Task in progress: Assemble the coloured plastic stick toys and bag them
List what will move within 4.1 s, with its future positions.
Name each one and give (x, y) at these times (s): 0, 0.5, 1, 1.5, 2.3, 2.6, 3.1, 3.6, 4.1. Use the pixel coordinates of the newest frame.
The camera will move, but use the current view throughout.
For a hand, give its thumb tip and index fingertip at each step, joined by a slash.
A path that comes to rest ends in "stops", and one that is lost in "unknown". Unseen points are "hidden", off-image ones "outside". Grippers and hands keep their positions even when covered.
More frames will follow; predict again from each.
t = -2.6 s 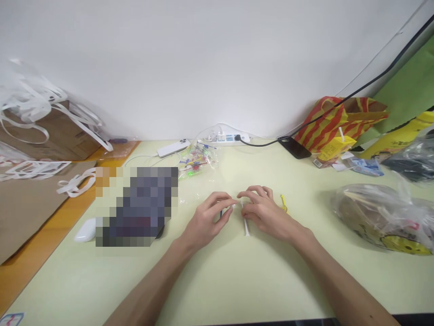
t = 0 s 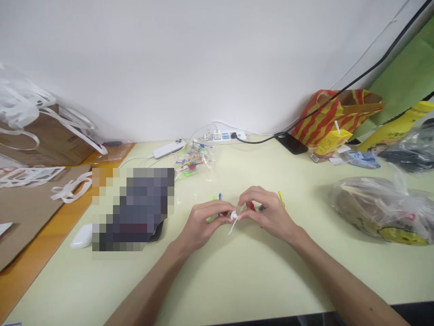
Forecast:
white plastic stick: (233, 225) (234, 231) (236, 216) (231, 215) (230, 216) (230, 216) hidden hidden hidden
red plastic connector: (250, 206) (250, 206) (250, 206) (252, 206) (252, 207) (251, 207) (241, 213) (234, 209) (234, 208)
left hand: (233, 218)/(237, 214) (234, 221)/(241, 220) (229, 213)/(234, 206) (227, 211)/(234, 207) (229, 212)/(235, 207) (229, 211)/(235, 203) (236, 216)/(242, 210) (231, 212)/(236, 209) (233, 214)/(235, 209)
right hand: (236, 216)/(240, 211) (237, 216)/(242, 215) (259, 192)/(260, 194) (251, 211)/(249, 208) (250, 209)/(249, 208) (249, 210)/(248, 209) (241, 219)/(244, 212) (254, 207)/(251, 205) (253, 210)/(248, 211)

